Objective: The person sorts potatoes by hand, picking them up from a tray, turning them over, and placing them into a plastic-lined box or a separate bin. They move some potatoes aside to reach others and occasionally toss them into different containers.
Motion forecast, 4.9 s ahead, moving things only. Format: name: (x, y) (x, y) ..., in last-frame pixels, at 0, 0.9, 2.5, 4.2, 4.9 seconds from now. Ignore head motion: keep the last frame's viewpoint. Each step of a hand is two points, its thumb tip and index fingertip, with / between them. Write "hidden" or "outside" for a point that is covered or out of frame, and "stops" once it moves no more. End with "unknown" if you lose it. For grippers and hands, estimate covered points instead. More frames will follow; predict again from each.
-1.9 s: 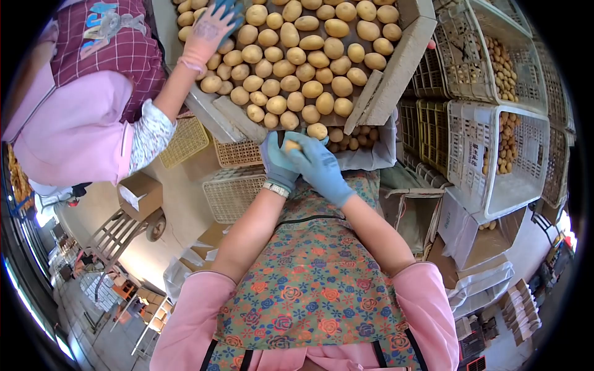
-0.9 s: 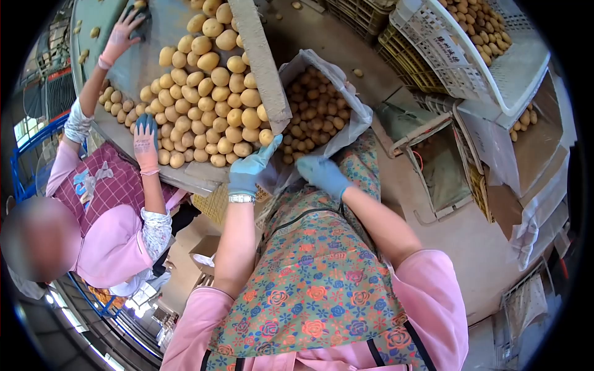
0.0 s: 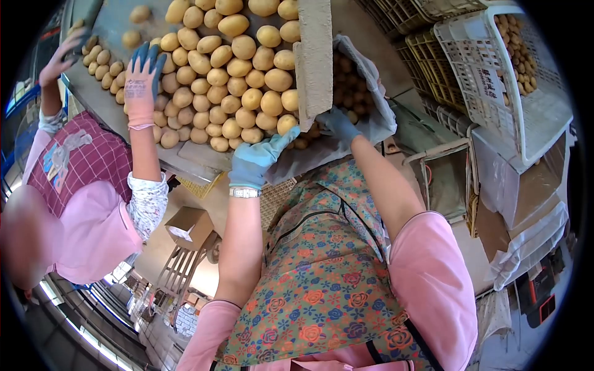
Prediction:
left hand: (269, 140)/(295, 126) (271, 142)/(296, 127) (271, 143)/(288, 125) (255, 118)/(268, 94) (252, 148)/(243, 130)
right hand: (311, 122)/(318, 111) (430, 163)/(405, 160) (290, 139)/(293, 136) (296, 216)/(290, 182) (222, 158)/(199, 149)

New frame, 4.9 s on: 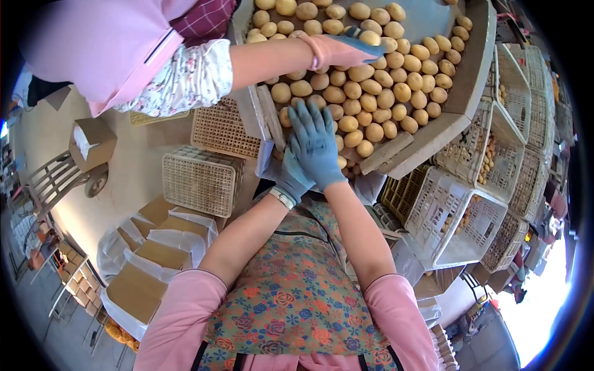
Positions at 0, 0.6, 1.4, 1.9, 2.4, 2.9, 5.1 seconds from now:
oval potato: hidden hidden hidden hidden (330, 181) (350, 200) hidden
left hand: (296, 142)/(312, 128) (293, 140)/(326, 135) (294, 137)/(326, 133) (292, 140)/(317, 131) (290, 141)/(325, 142) (292, 138)/(319, 136) (293, 141)/(307, 127)
right hand: (297, 135)/(295, 111) (301, 158)/(309, 136) (349, 133)/(356, 115) (303, 144)/(310, 121) (334, 194)/(333, 161) (372, 194)/(360, 178) (304, 156)/(302, 138)

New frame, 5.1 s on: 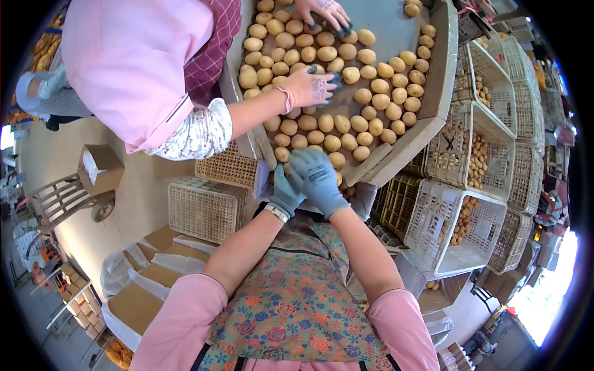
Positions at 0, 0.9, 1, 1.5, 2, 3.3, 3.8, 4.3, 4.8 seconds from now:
pair of potatoes: hidden hidden hidden (326, 163) (338, 212) hidden hidden hidden hidden
left hand: (284, 164)/(295, 149) (281, 159)/(303, 155) (280, 160)/(303, 155) (283, 157)/(308, 151) (291, 158)/(317, 160) (284, 168)/(298, 160) (283, 157)/(310, 153) (288, 160)/(313, 158) (281, 158)/(299, 155)
right hand: (291, 173)/(289, 157) (310, 141)/(312, 138) (306, 135)/(311, 130) (330, 159)/(327, 143) (355, 201)/(336, 191) (294, 175)/(297, 162) (321, 145)/(341, 134) (286, 200)/(286, 184) (314, 160)/(328, 139)

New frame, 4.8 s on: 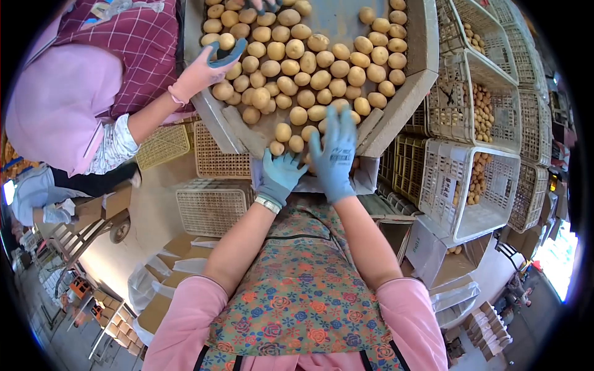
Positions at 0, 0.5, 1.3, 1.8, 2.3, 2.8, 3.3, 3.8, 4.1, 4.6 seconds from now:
oblong potato: hidden hidden (333, 136) (336, 166) (337, 197) (331, 218) (345, 218) (389, 244) hidden hidden
round potato: hidden hidden hidden hidden (331, 153) (331, 153) (331, 153) (331, 153) (331, 153) (338, 181)
left hand: (268, 145)/(287, 138) (277, 144)/(305, 136) (275, 142)/(297, 130) (274, 143)/(301, 132) (332, 160)/(308, 140) (298, 144)/(305, 133) (319, 154)/(308, 134) (289, 144)/(311, 131) (297, 154)/(305, 134) (291, 139)/(299, 132)
right hand: (299, 142)/(310, 116) (297, 205)/(290, 190) (361, 100)/(359, 87) (315, 140)/(323, 122) (338, 194)/(336, 187) (316, 230)/(316, 206) (349, 190)/(327, 205) (392, 240)/(382, 234) (335, 159)/(333, 153) (350, 176)/(330, 175)

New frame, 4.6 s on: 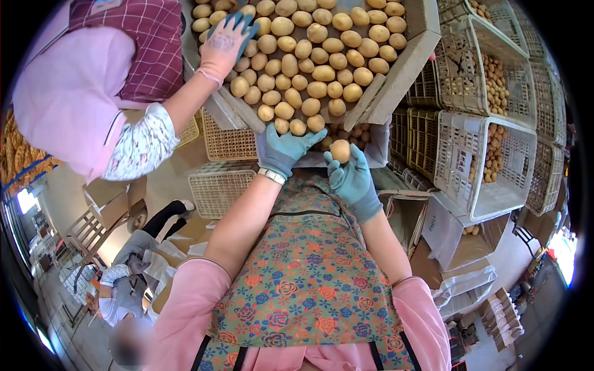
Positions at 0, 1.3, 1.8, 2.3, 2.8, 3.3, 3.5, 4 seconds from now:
left hand: (289, 110)/(300, 104) (271, 122)/(291, 112) (285, 122)/(292, 112) (275, 118)/(295, 107) (289, 121)/(303, 105) (274, 113)/(298, 103) stops
right hand: (355, 147)/(334, 146) (293, 127)/(284, 109) (287, 121)/(284, 102) (301, 125)/(298, 104) (359, 127)/(353, 107) (354, 126)/(351, 108) (328, 118)/(324, 103) (306, 132)/(313, 116)

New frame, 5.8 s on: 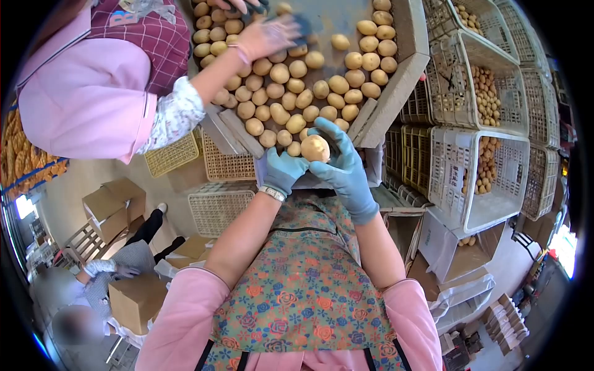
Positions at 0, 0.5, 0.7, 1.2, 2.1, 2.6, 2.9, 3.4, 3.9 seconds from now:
large blemished potato: (316, 149) (302, 160) (307, 162) (322, 169) hidden hidden hidden hidden hidden
left hand: (296, 144)/(297, 135) (271, 143)/(291, 135) (285, 142)/(295, 141) (277, 142)/(297, 133) (274, 144)/(294, 133) (271, 148)/(292, 134) (265, 144)/(289, 128) (264, 144)/(288, 127) unknown
right hand: (316, 162)/(320, 121) (313, 171)/(304, 144) (321, 166)/(307, 145) (328, 148)/(310, 151) (251, 138)/(244, 124) (302, 138)/(304, 116) (311, 149)/(307, 129) (312, 147)/(310, 129) unknown

